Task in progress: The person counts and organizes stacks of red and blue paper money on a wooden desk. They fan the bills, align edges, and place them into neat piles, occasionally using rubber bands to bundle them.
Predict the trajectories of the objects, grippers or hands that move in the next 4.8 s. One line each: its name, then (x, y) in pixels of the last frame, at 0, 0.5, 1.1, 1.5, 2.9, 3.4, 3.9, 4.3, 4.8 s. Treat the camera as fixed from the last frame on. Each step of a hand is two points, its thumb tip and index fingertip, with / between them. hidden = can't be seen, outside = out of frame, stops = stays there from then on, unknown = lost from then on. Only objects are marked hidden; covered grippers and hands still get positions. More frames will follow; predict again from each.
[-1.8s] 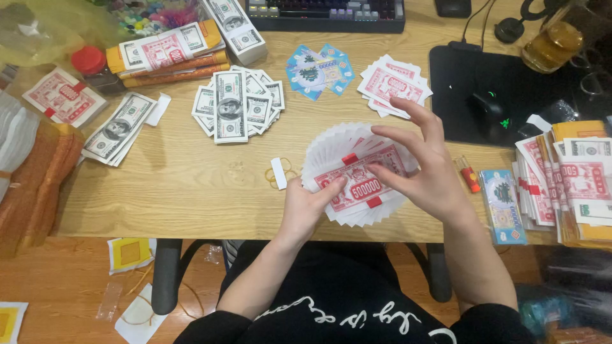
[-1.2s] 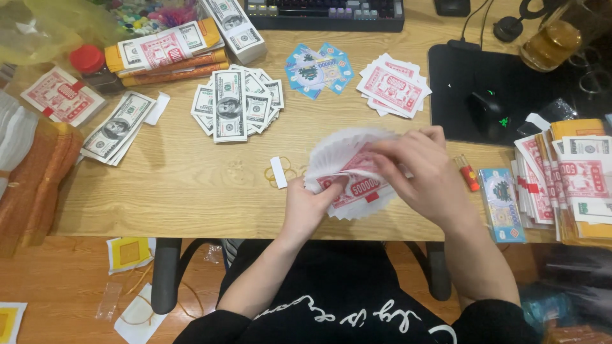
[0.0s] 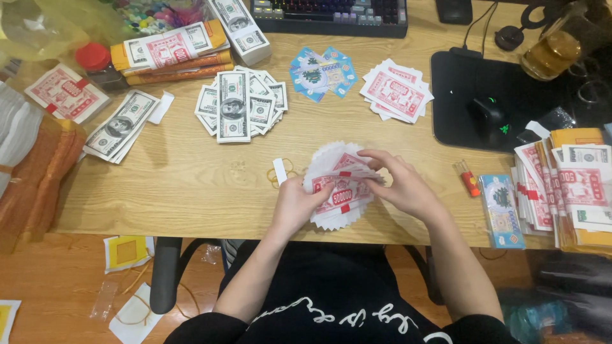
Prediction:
red paper money with red band: (344, 189) (346, 193) (348, 144) (337, 124) (330, 112) (377, 108) (406, 89) (395, 94) (395, 94)
left hand: (334, 188)/(322, 193) (330, 195)/(308, 152) (330, 137)/(327, 128) (327, 138)/(318, 113) (318, 123)/(315, 120) (344, 137)/(337, 127) (350, 186)/(355, 181) (344, 197)/(341, 198) (340, 204)/(338, 203)
right hand: (366, 185)/(360, 151) (363, 195)/(358, 154) (358, 141)/(368, 116) (348, 124)/(348, 100) (361, 122)/(361, 118) (403, 101)/(410, 96) (430, 80)/(440, 72) (381, 123)/(376, 114) (344, 151)/(332, 143)

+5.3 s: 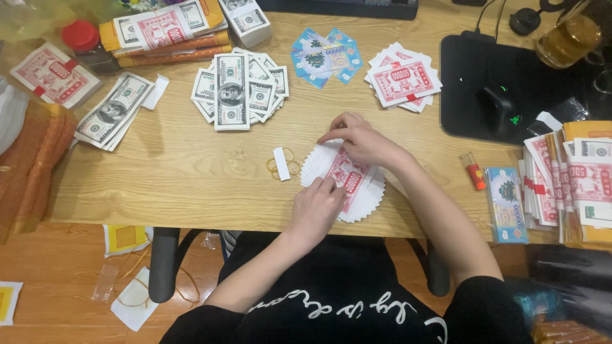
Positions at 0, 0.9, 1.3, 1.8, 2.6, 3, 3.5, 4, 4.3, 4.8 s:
small batch of red paper money: hidden (346, 175) (348, 175) (357, 177) (340, 103) (338, 99) (316, 76) (335, 86) (409, 66) (405, 77)
left hand: (341, 197)/(339, 196) (340, 197)/(339, 195) (341, 196)/(338, 197) (346, 186)/(344, 180) (321, 104)/(317, 89) (317, 107)/(319, 91) (310, 93)/(306, 87) (324, 95)/(320, 90) (322, 100)/(323, 91) (357, 194)/(350, 195)
right hand: (347, 142)/(322, 143) (323, 151)/(320, 146) (334, 156)/(333, 150) (365, 155)/(347, 135) (355, 106)/(367, 77) (348, 106)/(343, 96) (353, 99)/(354, 91) (360, 111)/(361, 108) (421, 95)/(422, 99) (399, 122)/(395, 122)

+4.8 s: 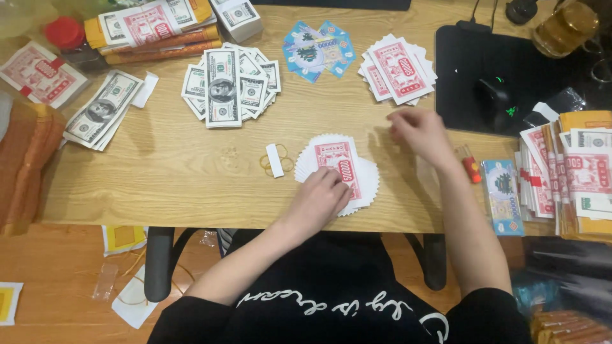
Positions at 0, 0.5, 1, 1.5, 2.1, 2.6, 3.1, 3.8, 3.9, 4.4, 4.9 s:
stack of red paper money: (338, 172) (338, 172) (336, 175) (339, 173) (345, 150) (347, 167) (344, 167) (332, 182) (329, 182) (337, 189) (337, 189)
small batch of red paper money: hidden hidden hidden hidden hidden hidden hidden (340, 183) (337, 179) (339, 162) (333, 104)
left hand: (351, 191)/(344, 193) (344, 198)/(341, 196) (342, 201)/(341, 195) (343, 200)/(344, 192) (335, 154)/(330, 161) (336, 166)/(329, 174) (335, 169)/(329, 174) (333, 172)/(328, 168) (330, 177)/(325, 168) (337, 164)/(337, 156) (320, 112)/(315, 93)
right hand: (392, 118)/(388, 118) (322, 153)/(313, 133) (316, 161)/(321, 145) (336, 152)/(332, 141) (362, 133)/(369, 101) (359, 146)/(354, 111) (353, 144)/(346, 106) (351, 155)/(346, 148) (351, 157)/(345, 144) (345, 160)/(341, 113) (342, 111)/(338, 98)

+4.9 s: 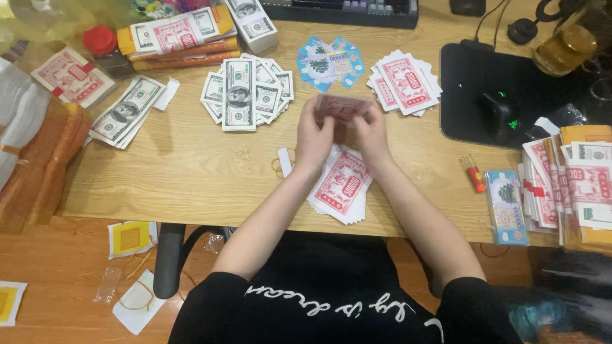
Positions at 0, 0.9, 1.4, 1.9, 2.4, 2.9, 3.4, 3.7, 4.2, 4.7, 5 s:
stack of red paper money: (341, 184) (341, 184) (341, 184) (341, 184) (341, 184) (341, 184) (341, 184) (341, 184) (343, 178) (352, 184) (353, 178)
small batch of red paper money: (343, 109) (402, 73) (409, 83) stops
left hand: (331, 116)/(326, 98) (324, 102)/(317, 88) (320, 94)/(340, 91) unknown
right hand: (352, 116)/(348, 103) (406, 96)/(407, 97) (449, 99)/(451, 99) (454, 102)/(449, 100) (452, 105)/(449, 101) (450, 108)/(447, 103) (438, 113)/(435, 109) (374, 144)/(372, 139) (345, 163)/(349, 155) (357, 165)/(353, 158) (359, 165)/(354, 157)

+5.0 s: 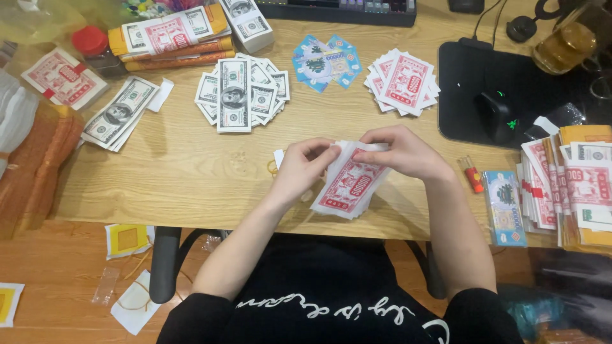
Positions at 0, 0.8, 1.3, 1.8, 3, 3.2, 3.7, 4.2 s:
stack of red paper money: (351, 181) (344, 170) (343, 171) (344, 138) (412, 80) (406, 81) stops
stack of blue paper money: (504, 207) (504, 207) (504, 207) (504, 207) (504, 207) (504, 207) (504, 207) (500, 189)
white paper strip: (279, 159) (279, 159) (279, 159) hidden hidden hidden (288, 167) (300, 158)
bunch of yellow rubber bands: (273, 166) (273, 166) (273, 166) (273, 166) hidden hidden (296, 166) (305, 168)
left hand: (342, 150)/(344, 147) (342, 155)/(346, 150) (339, 157)/(341, 146) (328, 133)/(328, 121) (301, 119)/(300, 110) (304, 126)/(303, 115) (289, 163)/(295, 152) (301, 186)/(300, 161)
right hand: (357, 166)/(352, 157) (357, 164)/(354, 157) (355, 164)/(352, 155) (354, 134)/(358, 106) (431, 78)/(431, 81) (425, 81)/(429, 84) (477, 101)/(475, 100) (488, 203)/(502, 209)

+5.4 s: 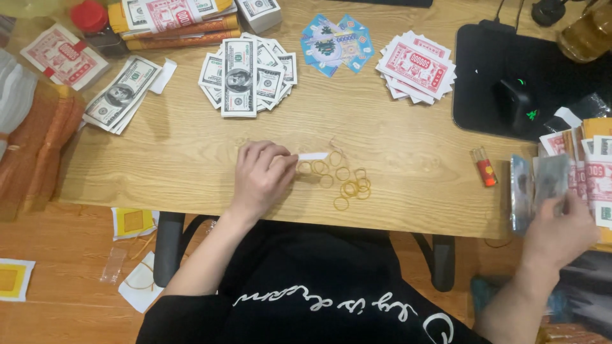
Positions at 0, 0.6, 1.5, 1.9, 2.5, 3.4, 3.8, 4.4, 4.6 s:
stack of blue paper money: (551, 182) (529, 158) (321, 177) (339, 193) (418, 215) (366, 253) (364, 260) (360, 262) (364, 267)
stack of blue paper money: (520, 194) (520, 194) (493, 204) (514, 207) (513, 222) stops
white paper strip: (312, 157) (307, 179) hidden hidden (311, 184) stops
bunch of yellow rubber bands: (316, 169) (316, 168) (329, 177) stops
left hand: (303, 165)/(296, 159) (362, 185)/(368, 169) (310, 152)/(326, 129) (351, 173)/(352, 171) (364, 200)/(366, 183) (355, 233)/(367, 222) (349, 236)/(358, 223) (352, 233)/(355, 218) (357, 239)/(360, 222)
right hand: (562, 196)/(562, 194) (534, 164)/(529, 160) (432, 217)/(445, 194) (504, 205)/(488, 219) (407, 206)/(414, 200) (386, 238)/(365, 230) (370, 250)/(366, 246) (373, 246)/(360, 241) (374, 247)/(357, 237)

